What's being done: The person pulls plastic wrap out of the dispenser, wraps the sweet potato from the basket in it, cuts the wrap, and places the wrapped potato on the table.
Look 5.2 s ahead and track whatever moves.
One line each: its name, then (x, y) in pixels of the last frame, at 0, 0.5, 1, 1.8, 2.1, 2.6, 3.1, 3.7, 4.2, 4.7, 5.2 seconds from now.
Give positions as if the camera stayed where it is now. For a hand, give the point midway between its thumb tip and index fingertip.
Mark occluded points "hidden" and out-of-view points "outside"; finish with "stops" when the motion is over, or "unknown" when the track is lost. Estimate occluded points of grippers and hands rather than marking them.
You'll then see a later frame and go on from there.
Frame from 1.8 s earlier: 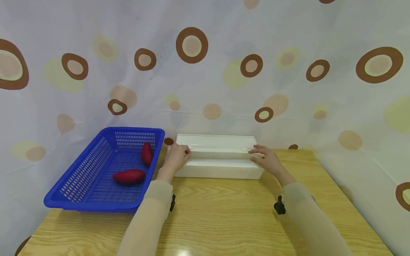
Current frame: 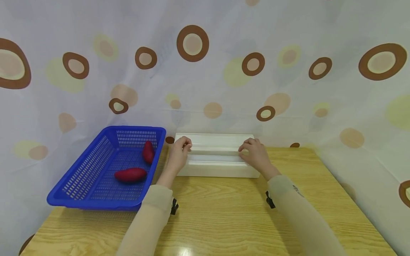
left hand: (199, 144) (199, 144) (199, 145) (193, 144) (193, 145) (196, 156) (194, 151) (194, 149) (194, 148) (191, 145) (192, 138)
right hand: (244, 153) (239, 151) (248, 149) (250, 143) (251, 139) (251, 139) (254, 148) (260, 160) (263, 151) (265, 144) (265, 138)

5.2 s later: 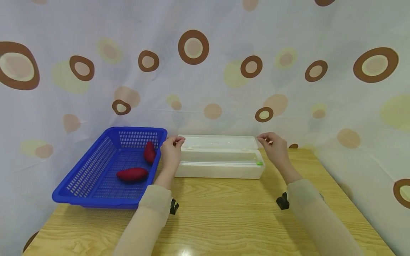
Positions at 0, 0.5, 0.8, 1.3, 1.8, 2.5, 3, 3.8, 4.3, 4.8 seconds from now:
clear plastic wrap sheet: (220, 151) (221, 149) (221, 148) (220, 144) (221, 142) (221, 139) (222, 136) stops
left hand: (192, 138) (193, 134) (192, 131) (191, 126) (192, 121) (190, 115) (189, 109) (188, 102) (188, 103) (186, 108)
right hand: (264, 138) (264, 133) (264, 131) (265, 126) (268, 122) (269, 116) (271, 112) (272, 106) (272, 105) (274, 110)

